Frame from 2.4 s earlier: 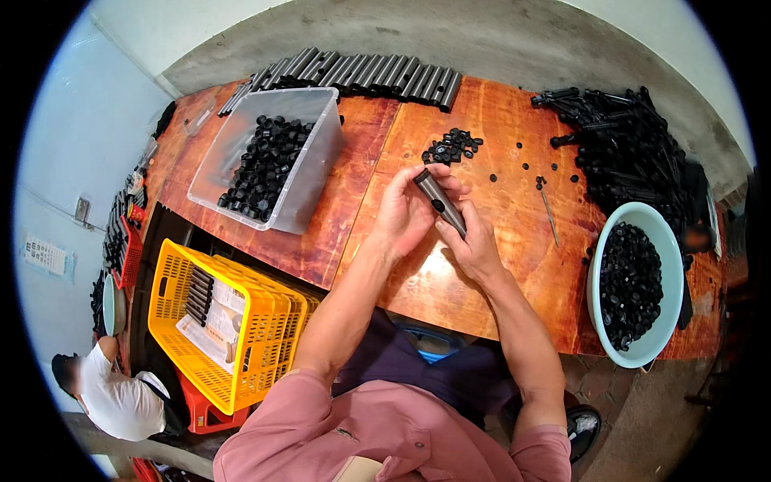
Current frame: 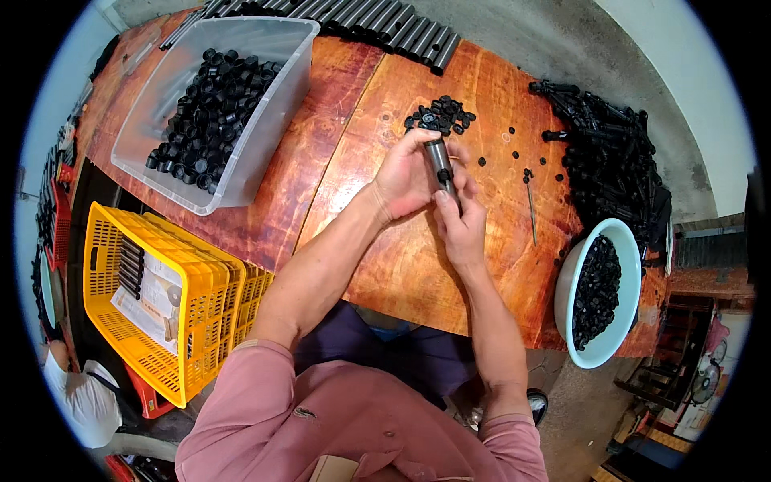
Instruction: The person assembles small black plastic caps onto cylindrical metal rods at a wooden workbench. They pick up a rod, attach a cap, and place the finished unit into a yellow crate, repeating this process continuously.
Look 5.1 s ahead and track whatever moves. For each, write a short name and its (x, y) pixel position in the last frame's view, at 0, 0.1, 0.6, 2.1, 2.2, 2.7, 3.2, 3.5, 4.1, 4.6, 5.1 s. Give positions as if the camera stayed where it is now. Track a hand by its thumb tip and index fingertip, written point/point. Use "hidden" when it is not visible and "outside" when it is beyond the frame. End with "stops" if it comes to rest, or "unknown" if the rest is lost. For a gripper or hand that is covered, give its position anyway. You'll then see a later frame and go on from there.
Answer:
metal tube with side hole and black end: (443, 174) (438, 168) (445, 177) (420, 157) (390, 137) (393, 129) (403, 133) (410, 136) (431, 152) (444, 169) (447, 174)
left hand: (432, 129)/(461, 157) (429, 127)/(454, 160) (441, 135)/(452, 169) (412, 109)/(428, 105) (375, 96)/(391, 90) (376, 98)/(393, 95) (388, 100)/(410, 110) (402, 108)/(419, 114) (427, 128)/(443, 117) (445, 143)/(458, 132) (449, 148)/(461, 138)
right hand: (439, 194)/(433, 189) (435, 191)/(436, 180) (445, 191)/(444, 195) (437, 184)/(432, 174) (447, 183)/(451, 172) (452, 136)/(453, 125) (467, 155)/(465, 145) (457, 167)/(456, 153) (451, 173)/(458, 164) (462, 167)/(470, 152) (462, 167)/(469, 153)

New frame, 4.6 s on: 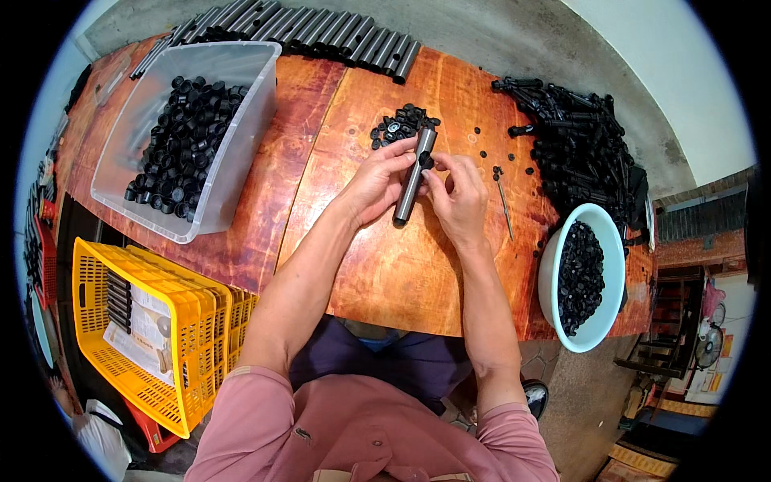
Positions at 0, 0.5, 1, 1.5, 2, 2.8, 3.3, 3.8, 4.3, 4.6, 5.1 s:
metal tube with side hole and black end: (414, 176) (417, 181) (412, 184) (402, 180) (402, 162) (403, 167) (411, 181) (392, 204) (383, 211) stops
left hand: (412, 151)/(424, 139) (417, 155)/(428, 144) (419, 156)/(429, 155) (411, 150)/(418, 149) (397, 132)/(411, 128) (410, 146)/(419, 135) (409, 197)/(422, 162) (389, 218)/(400, 194) (379, 225)/(382, 197) (379, 226)/(382, 200) (385, 226)/(385, 204)
right hand: (431, 172)/(438, 156) (431, 172)/(437, 158) (419, 175)/(427, 155) (418, 172)/(425, 158) (402, 183)/(420, 153) (401, 189)/(413, 148) (436, 166)/(429, 154) (409, 205)/(408, 191) (410, 212)/(409, 197) (411, 214)/(409, 198) (389, 158)/(393, 173)

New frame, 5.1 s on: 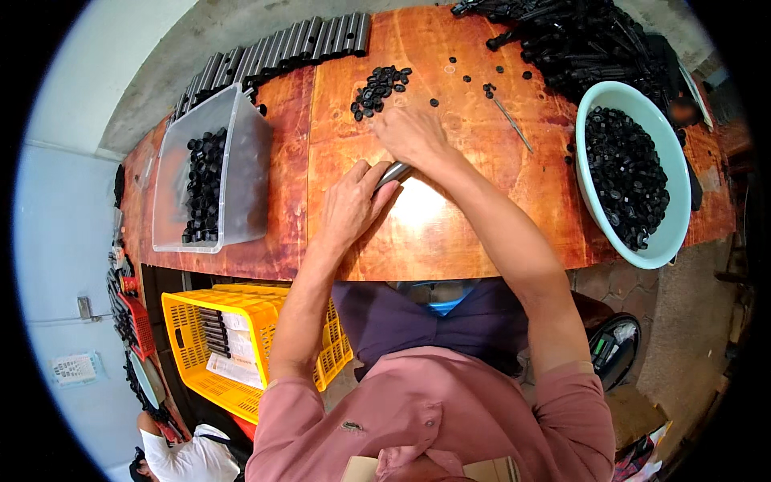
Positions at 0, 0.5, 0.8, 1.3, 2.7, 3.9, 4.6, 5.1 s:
metal tube with side hole and black end: (393, 175) (392, 178) (396, 187) (390, 173) (401, 175) (395, 175) (400, 188) (393, 163)
left hand: (395, 184)/(387, 165) (396, 187)/(389, 156) (398, 195)/(393, 160) (395, 182)/(392, 154) (412, 185)/(398, 145) (414, 176)/(388, 128) (416, 185)/(392, 137) (401, 171)/(388, 158)
right hand: (380, 123)/(395, 134) (389, 132)/(393, 131) (392, 140)/(394, 136) (390, 134)/(392, 129) (395, 129)/(399, 118) (391, 118)/(399, 112) (393, 125)/(400, 122) (405, 103)/(410, 112)

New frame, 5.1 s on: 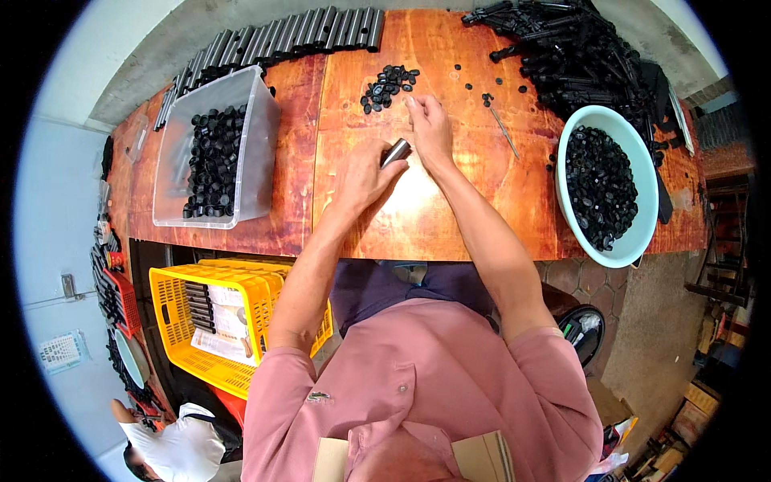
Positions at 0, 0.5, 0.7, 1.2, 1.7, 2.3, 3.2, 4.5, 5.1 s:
metal tube with side hole and black end: (393, 155) (363, 170) (364, 174) (368, 177) (362, 179) (366, 177) (375, 172) (370, 179) (373, 187)
small black oval plastic cap: hidden (363, 151) (363, 155) hidden hidden hidden (375, 151) (396, 148) (385, 162)
left hand: (401, 164)/(388, 151) (350, 139)/(373, 142) (353, 142)/(376, 143) (359, 145)/(376, 146) (347, 147)/(372, 146) (357, 152)/(370, 149) (368, 154)/(367, 136) (364, 155)/(382, 144) (376, 159)/(394, 152)
right hand: (409, 103)/(411, 110) (407, 114)/(409, 120) (406, 114)/(408, 121) (405, 115)/(407, 121) (403, 115)/(407, 124) (398, 123)/(400, 124) (380, 158)/(378, 146) (400, 150)/(398, 142) (395, 163)/(388, 151)

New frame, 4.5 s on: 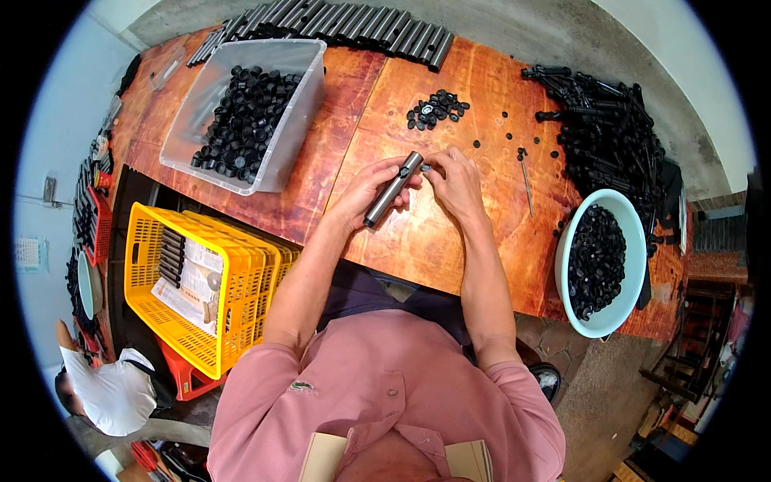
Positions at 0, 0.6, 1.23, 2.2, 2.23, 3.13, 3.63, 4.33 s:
metal tube with side hole and black end: (393, 189) (394, 198) (393, 202) (399, 201) (400, 200) (409, 171) (405, 179) (404, 180)
small black oval plastic cap: (425, 167) (415, 179) hidden hidden hidden hidden hidden hidden
left hand: (396, 165)/(415, 160) (406, 173)/(423, 172) (413, 174)/(424, 179) (411, 179)/(422, 175) (413, 181)/(422, 175) (412, 182)/(415, 158) (397, 192)/(397, 170) (404, 192)/(402, 171)
right hand: (429, 172)/(429, 163) (423, 182)/(420, 170) (420, 188)/(417, 176) (421, 178)/(414, 165) (421, 177)/(415, 164) (424, 169)/(419, 158) (429, 176)/(425, 162) (412, 128)/(418, 125)

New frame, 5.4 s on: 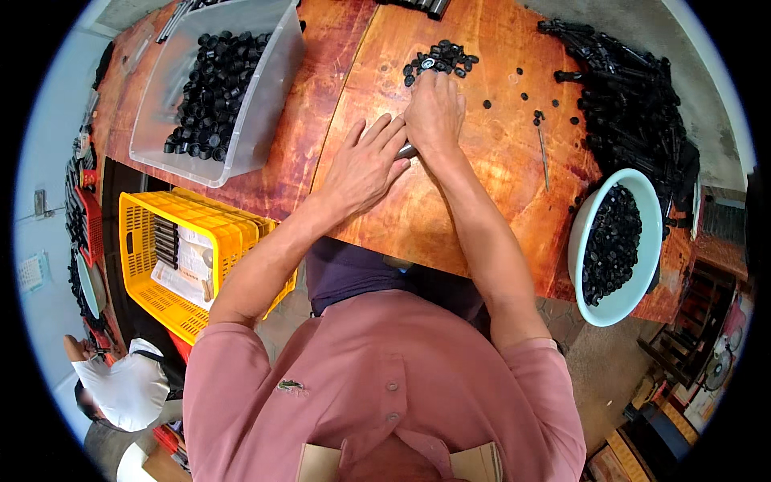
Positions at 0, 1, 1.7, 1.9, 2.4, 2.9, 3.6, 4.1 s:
metal tube with side hole and black end: (406, 149) (410, 159) (412, 165) (413, 165) (416, 177) (421, 165) (417, 174) (403, 135)
left hand: (407, 162)/(409, 126) (423, 167)/(404, 116) stops
right hand: (421, 93)/(422, 86) (408, 101)/(419, 92) (405, 96)/(418, 92) (406, 98)/(418, 91) (412, 105)/(421, 93) (412, 98)/(430, 83) (415, 101)/(426, 89) (434, 78)/(443, 79)

